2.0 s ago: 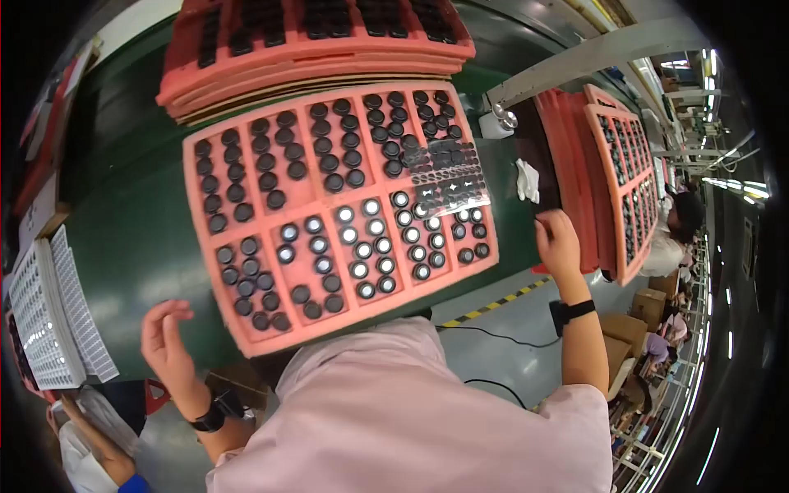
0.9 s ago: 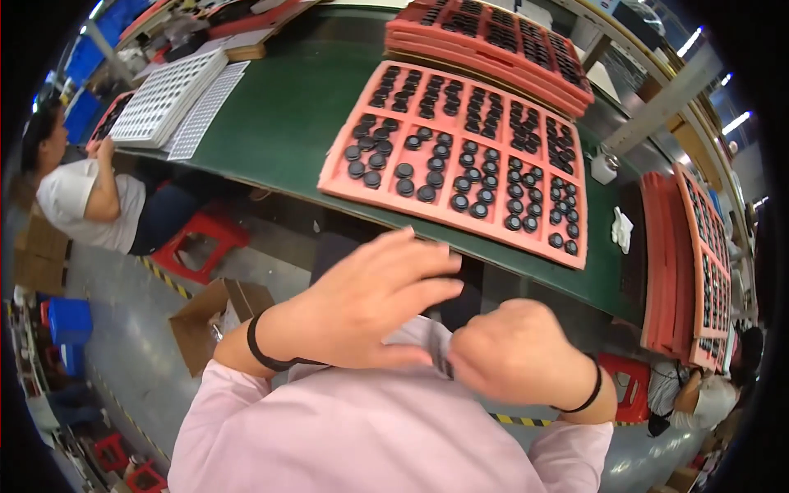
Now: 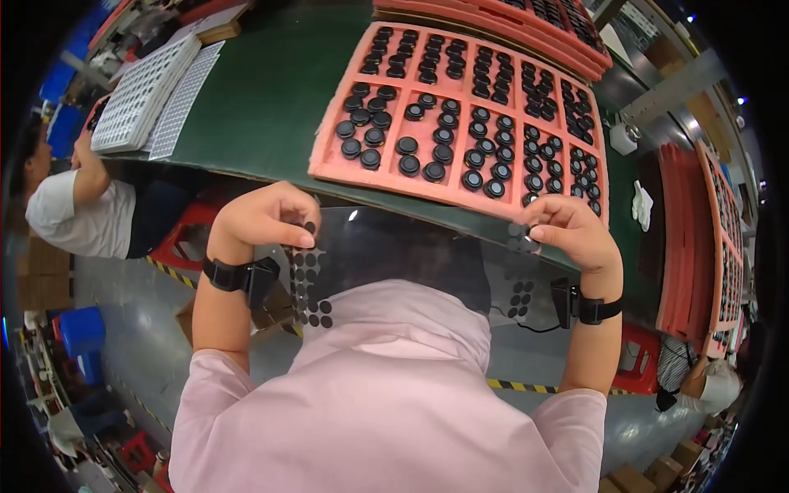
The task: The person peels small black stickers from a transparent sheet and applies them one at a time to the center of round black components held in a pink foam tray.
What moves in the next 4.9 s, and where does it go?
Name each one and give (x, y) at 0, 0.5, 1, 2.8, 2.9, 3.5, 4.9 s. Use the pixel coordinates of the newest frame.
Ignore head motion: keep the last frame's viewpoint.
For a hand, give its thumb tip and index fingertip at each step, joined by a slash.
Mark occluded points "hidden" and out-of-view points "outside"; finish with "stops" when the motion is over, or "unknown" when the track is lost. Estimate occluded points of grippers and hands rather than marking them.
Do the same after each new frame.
transparent sheet of black stickers: (413, 269) (411, 283) (444, 308) (463, 267) (461, 266) (453, 269) (483, 254)
left hand: (310, 247)/(301, 243) (294, 265)/(300, 254) (302, 329)/(370, 253) (427, 243)/(429, 201) (427, 243)/(428, 199) (419, 251)/(423, 212) (432, 213)/(439, 193)
right hand: (529, 235)/(520, 221) (540, 237)/(519, 206) (516, 345)/(525, 324) (453, 241)/(456, 210) (453, 243)/(456, 212) (459, 243)/(462, 211) (474, 215)/(474, 191)

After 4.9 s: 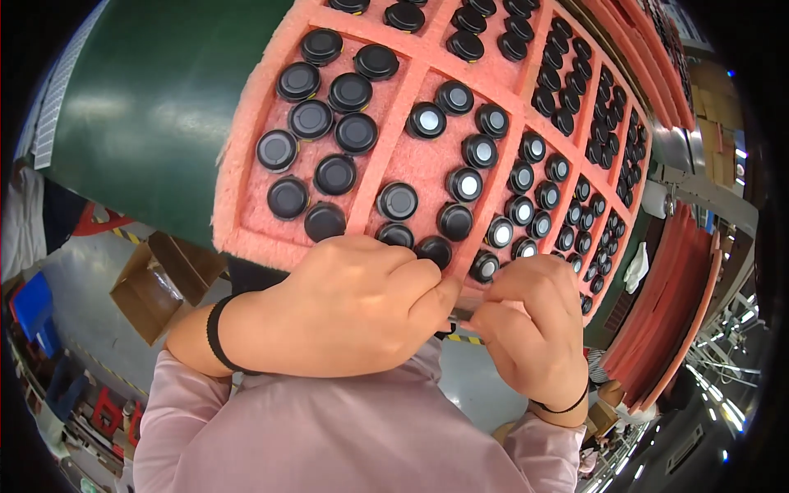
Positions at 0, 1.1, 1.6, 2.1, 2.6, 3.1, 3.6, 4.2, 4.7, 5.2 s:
transparent sheet of black stickers: (461, 323) (487, 301) (485, 301) (488, 301) (487, 301) (471, 300) (471, 261) (478, 255) stops
small round black sticker: hidden hidden hidden hidden hidden hidden (474, 154) (438, 130) (436, 130) (433, 126)
left hand: (417, 316)/(434, 286) (444, 306)/(430, 277) (443, 310)/(430, 281) (441, 303)/(429, 275) (427, 317)/(434, 292) (420, 327)/(424, 291) (423, 271)/(407, 230) (417, 261)/(405, 231) stops
right hand: (473, 323)/(487, 313) (492, 210)/(500, 201) (490, 208)/(500, 200) (513, 209)/(522, 199) (476, 330)/(497, 301) (475, 323)/(496, 308) (486, 178)/(503, 163) (459, 139)/(466, 131) (458, 138)/(466, 132) (483, 134)/(491, 126)

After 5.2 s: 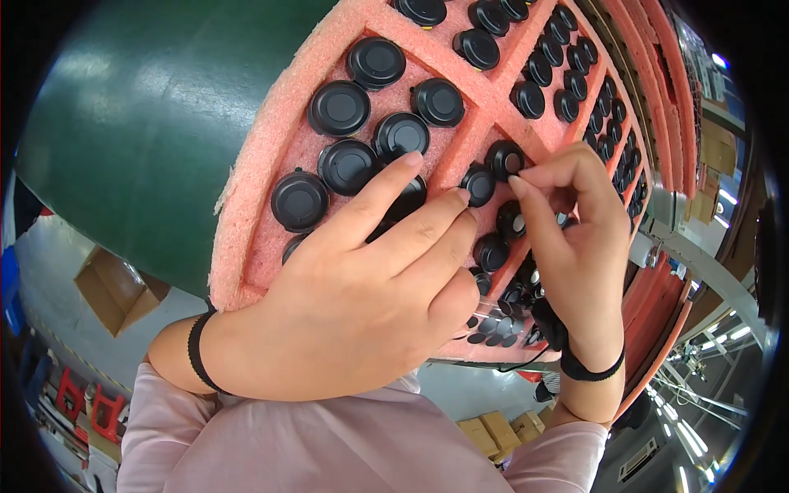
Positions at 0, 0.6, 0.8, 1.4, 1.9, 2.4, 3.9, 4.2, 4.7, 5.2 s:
transparent sheet of black stickers: (493, 324) (493, 340) (490, 347) (492, 346) (509, 344) (509, 343) (513, 333) (507, 329) (510, 320) (509, 309)
small round black sticker: hidden hidden hidden hidden hidden hidden hidden hidden (552, 193) (513, 162)
left hand: (432, 318)/(426, 286) (425, 355)/(446, 322) (431, 365)/(450, 330) (438, 365)/(442, 317) (468, 335)/(468, 303) (468, 339)/(470, 303) (446, 349)/(473, 314) (451, 349)/(453, 309) (456, 300)/(460, 271) (459, 284)/(445, 264)
right hand: (516, 192)/(529, 189) (490, 353)/(517, 334) (486, 357)/(518, 340) (535, 319)/(564, 301) (527, 228)/(534, 223) (524, 227)/(532, 222) (509, 345)/(546, 327) (506, 344)/(553, 330) (547, 201)/(563, 200) (518, 167)/(522, 163)

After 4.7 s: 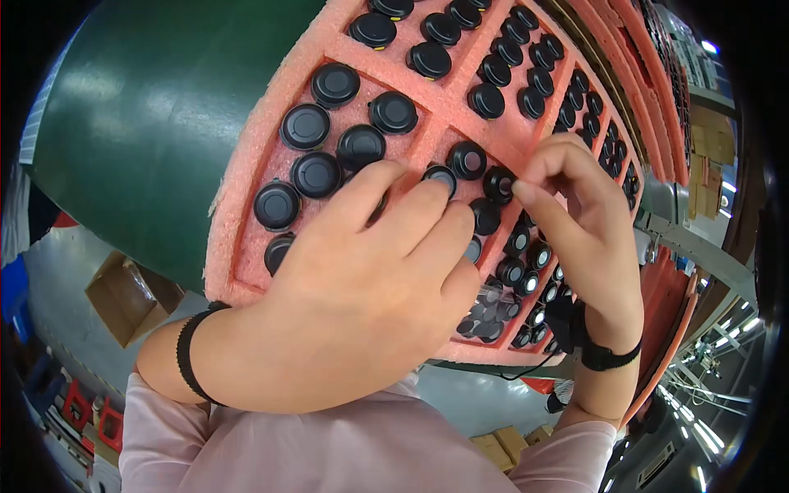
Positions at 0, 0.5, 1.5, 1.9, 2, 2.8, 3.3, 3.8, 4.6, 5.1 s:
transparent sheet of black stickers: (486, 314) (485, 304) (484, 306) (483, 306) (482, 311) (425, 389) (423, 428) (431, 421) (430, 404) (473, 385)
small round black sticker: (509, 184) (475, 161) stops
left hand: (432, 297)/(432, 268) (437, 283)/(420, 264) (439, 279)/(423, 263) (434, 284)/(428, 261) (433, 285)/(430, 259) (398, 403)/(417, 374) (409, 434)/(418, 417) (404, 415)/(415, 413) (406, 408)/(402, 395) (425, 376)/(454, 341)
right hand: (516, 196)/(532, 193) (489, 168)/(493, 164) (502, 172)/(505, 164) (510, 214)/(479, 163) (508, 213)/(471, 162) (436, 409)/(451, 375) (429, 431)/(450, 427) (425, 428)/(452, 426) (430, 410)/(458, 413) (542, 300)/(562, 291)

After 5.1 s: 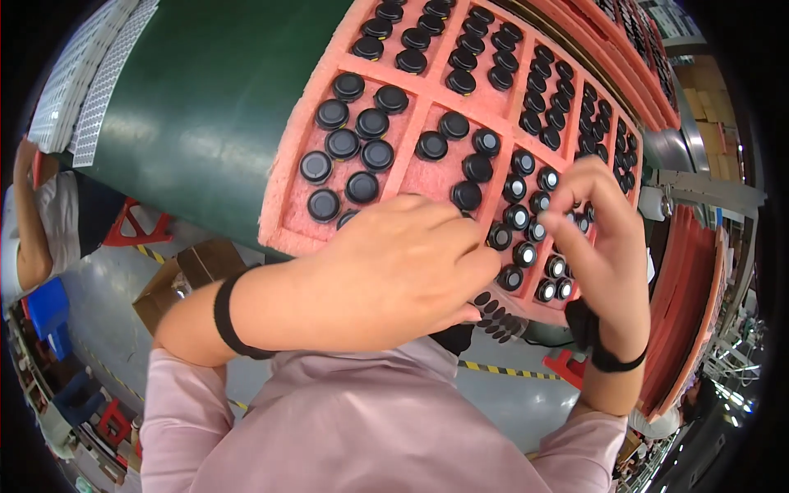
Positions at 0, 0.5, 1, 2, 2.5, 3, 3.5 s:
transparent sheet of black stickers: (496, 317) (496, 271) (495, 263) (494, 276) (474, 336) (486, 365) (507, 351)
small round black sticker: (539, 216) (496, 150) (492, 148) (488, 142) stops
left hand: (450, 314)/(469, 270) (443, 245)/(440, 223) (450, 241)/(437, 226) (445, 256)/(447, 227) (440, 352)/(457, 305) (465, 373)/(483, 348) (479, 364)/(498, 337)
right hand: (540, 223)/(553, 209) (505, 158)/(511, 153) (506, 159)/(509, 152) (533, 157)/(542, 152) (481, 355)/(496, 323) (481, 368)/(497, 357) (500, 356)/(516, 348)

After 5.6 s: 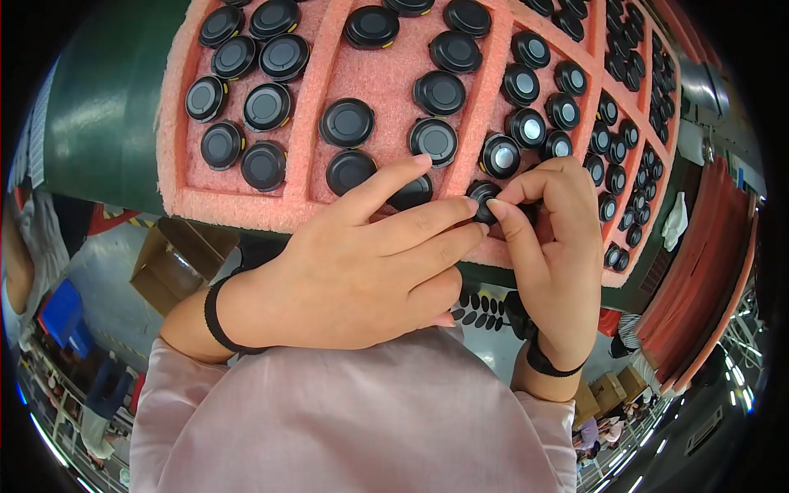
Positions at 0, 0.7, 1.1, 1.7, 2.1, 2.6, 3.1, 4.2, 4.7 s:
transparent sheet of black stickers: (476, 311) (494, 318) (486, 317) (499, 322) (501, 317) (500, 318) (508, 326) (486, 286) (505, 297)
left hand: (430, 315)/(412, 284) (454, 330)/(448, 296) (457, 336)/(450, 307) (469, 319)/(457, 297) (466, 299)/(452, 289) (464, 301)/(454, 291) (470, 326)/(458, 299) (436, 312)/(447, 262) (454, 276)/(450, 260)
right hand: (500, 207)/(514, 200) (472, 324)/(498, 310) (475, 326)/(504, 318) (535, 229)/(548, 221) (534, 225)/(544, 220) (532, 220)/(545, 217) (535, 281)/(557, 272) (493, 293)/(516, 288) (527, 174)/(541, 164)

